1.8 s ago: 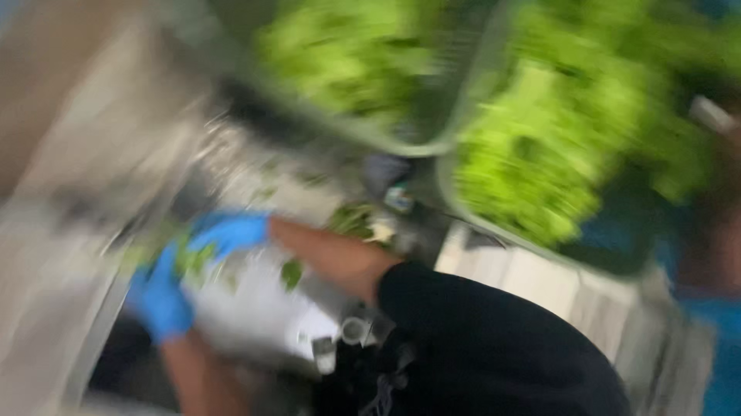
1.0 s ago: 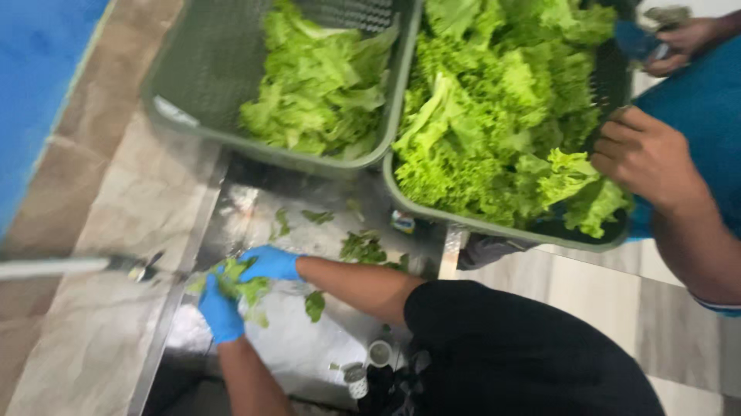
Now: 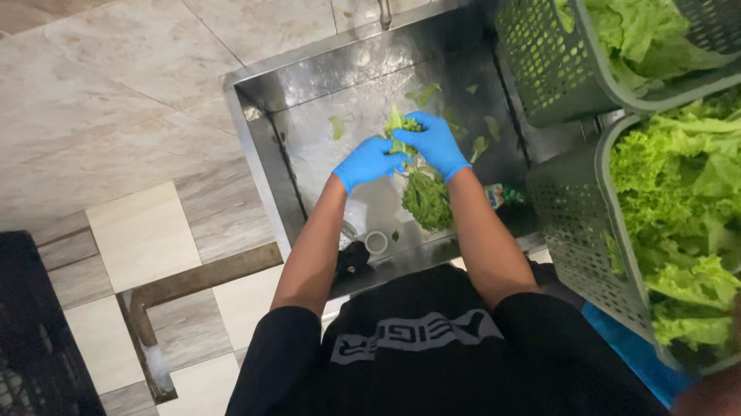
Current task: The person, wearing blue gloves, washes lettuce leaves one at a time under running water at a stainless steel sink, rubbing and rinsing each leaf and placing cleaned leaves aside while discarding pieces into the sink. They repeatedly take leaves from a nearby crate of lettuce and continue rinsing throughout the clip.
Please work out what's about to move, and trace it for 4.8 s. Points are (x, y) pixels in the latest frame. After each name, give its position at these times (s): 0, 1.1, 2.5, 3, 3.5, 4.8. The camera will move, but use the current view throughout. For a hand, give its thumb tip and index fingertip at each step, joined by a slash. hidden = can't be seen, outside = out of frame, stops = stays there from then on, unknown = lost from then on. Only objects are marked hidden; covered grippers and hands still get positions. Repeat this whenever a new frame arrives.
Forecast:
left hand: (403, 156)/(403, 159) (334, 207)/(330, 202) (387, 184)/(387, 174) (445, 194)/(448, 183) (401, 193)/(410, 182) (407, 223)/(407, 223)
right hand: (400, 132)/(402, 122) outside unknown

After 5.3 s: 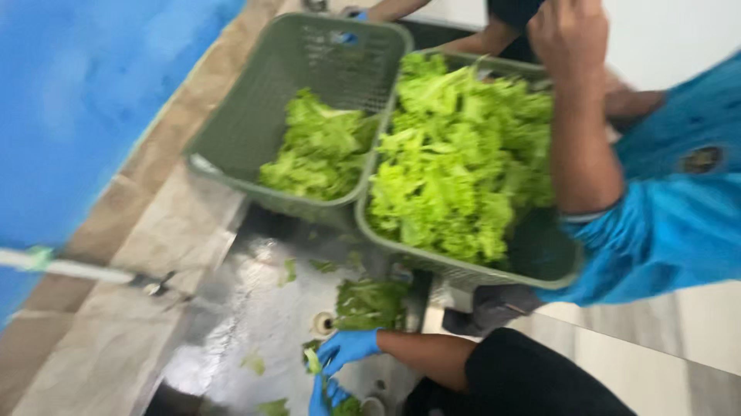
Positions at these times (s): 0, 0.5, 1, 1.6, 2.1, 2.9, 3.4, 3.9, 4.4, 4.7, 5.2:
broad green lettuce leaf: (317, 367) (256, 331) (250, 304) (223, 329) (214, 324) (213, 310) (211, 307) (229, 303) (204, 317) (224, 313) (208, 322)
left hand: (314, 340)/(323, 338) (255, 354)/(260, 350) (229, 325)/(234, 323) (209, 323)/(210, 325) (209, 339)/(202, 336) (199, 325)/(196, 317) (202, 331)/(196, 315) (204, 308)/(209, 310) (212, 356)/(227, 342) (195, 338)/(217, 307) (192, 333)/(183, 319)
right hand: (328, 371)/(317, 362) (257, 295)/(261, 295) (257, 276)/(262, 278) (222, 316)/(218, 299) (220, 309)/(214, 291) (230, 306)/(226, 305) (229, 305)/(228, 300) (247, 301)/(242, 288) (212, 322)/(204, 308) (237, 316)/(232, 303) (241, 322)/(242, 319)

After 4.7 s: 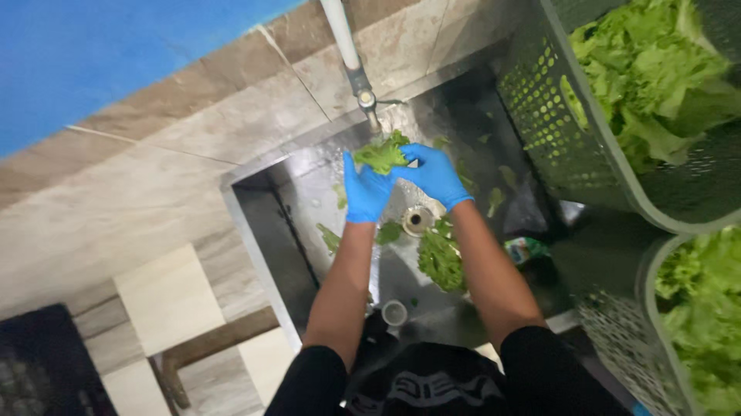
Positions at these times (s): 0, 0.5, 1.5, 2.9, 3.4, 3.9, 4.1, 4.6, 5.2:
broad green lettuce leaf: (383, 154) (367, 150) hidden hidden hidden hidden hidden hidden hidden
frilly green lettuce leaf: hidden hidden hidden (509, 318) (490, 274) (396, 193) (376, 156) (377, 161) (371, 150)
left hand: (345, 151)/(380, 139) (349, 148)/(349, 125) (333, 338)/(341, 329) (485, 297)/(483, 262) (444, 264)/(431, 249) (395, 189)/(397, 180) (381, 159)/(375, 148) (369, 147)/(368, 143) (361, 129)/(362, 130)
right hand: (393, 170)/(397, 151) (392, 178)/(392, 173) (575, 209)/(582, 212) (519, 310)/(508, 295) (496, 271)/(488, 254) (418, 218)/(406, 204) (408, 172)/(407, 157) (383, 161)/(382, 145) (378, 135)/(371, 127)

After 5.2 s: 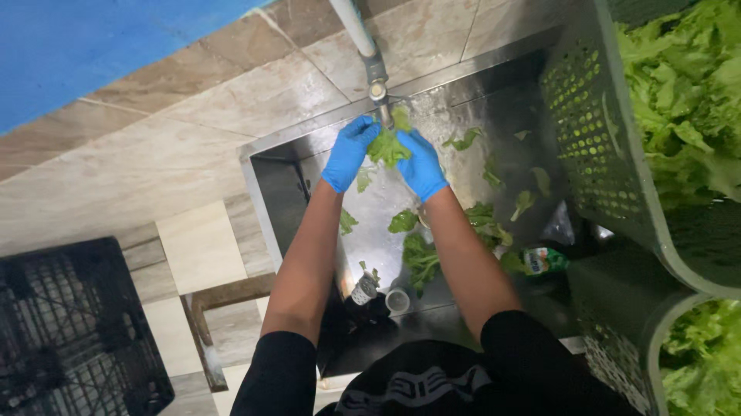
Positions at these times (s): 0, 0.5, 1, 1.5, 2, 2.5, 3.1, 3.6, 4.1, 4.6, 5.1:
frilly green lettuce leaf: (390, 141) (416, 127) (412, 124) (429, 137) (391, 126) (410, 121) (413, 124) (392, 122) (375, 114) (407, 131) (441, 208)
left hand: (382, 118)/(384, 118) (409, 140)/(406, 113) (386, 116)/(388, 110) (383, 113)/(390, 115) (382, 128)/(386, 123) (399, 121)/(401, 121) (389, 121)/(392, 118) (364, 118)/(361, 115) (367, 118)/(368, 113) (362, 149)/(368, 147) (338, 306)/(339, 330)
right hand: (398, 127)/(393, 116) (417, 116)/(431, 113) (415, 113)/(427, 97) (431, 128)/(443, 100) (399, 118)/(413, 84) (410, 123)/(435, 75) (420, 119)/(439, 77) (399, 111)/(413, 74) (393, 101)/(393, 75) (407, 127)/(425, 88) (452, 207)/(450, 161)

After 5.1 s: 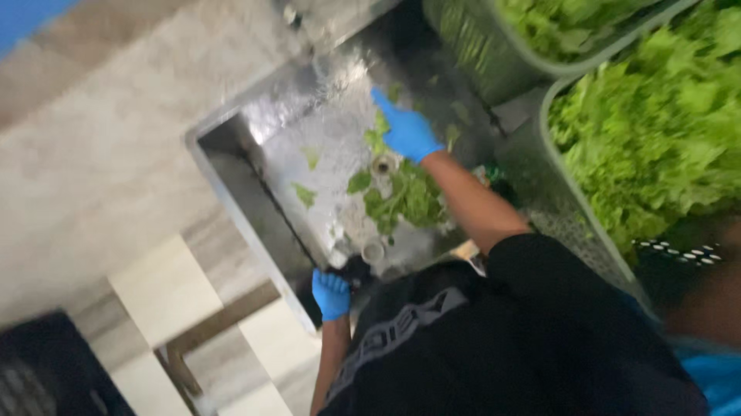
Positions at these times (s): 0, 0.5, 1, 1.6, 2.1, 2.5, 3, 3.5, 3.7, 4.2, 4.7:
frilly green lettuce leaf: (377, 135) (329, 85) (320, 85) (349, 97) (345, 74) hidden hidden hidden hidden hidden hidden
large ruffled lettuce piece: hidden hidden hidden hidden hidden hidden (389, 211) (398, 207) (376, 189) (347, 204) (361, 182)
left hand: (313, 262)/(320, 283) (282, 269)/(292, 290) (299, 350)/(313, 365) (288, 306)/(300, 325) (306, 241)/(314, 236) (316, 220)/(326, 217) (313, 275)/(323, 273) (390, 238)/(398, 242) (400, 209)/(403, 202) (363, 202)/(365, 198) (379, 208)/(376, 203)
right hand: (386, 133)/(372, 89) (331, 76)/(305, 42) (319, 74)/(306, 50) (334, 83)/(333, 67) (345, 53)/(336, 42) unknown

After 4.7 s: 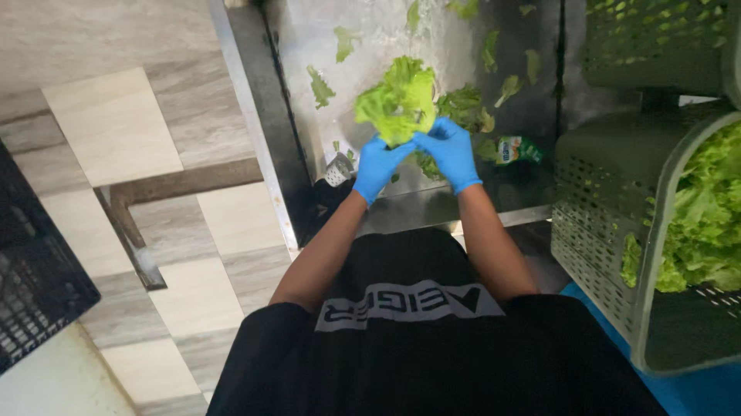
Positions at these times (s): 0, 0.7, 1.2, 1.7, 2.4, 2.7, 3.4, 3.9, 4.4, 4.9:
large ruffled lettuce piece: (397, 102) (379, 97) stops
small pale lettuce leaf: hidden (454, 77) (435, 12) outside outside outside outside outside outside outside
left hand: (411, 144)/(408, 137) (404, 137)/(388, 134) (428, 12)/outside outside outside outside outside outside outside outside
right hand: (416, 136)/(420, 130) (461, 104)/(458, 98) (412, 33)/(409, 40) outside outside outside outside outside outside outside

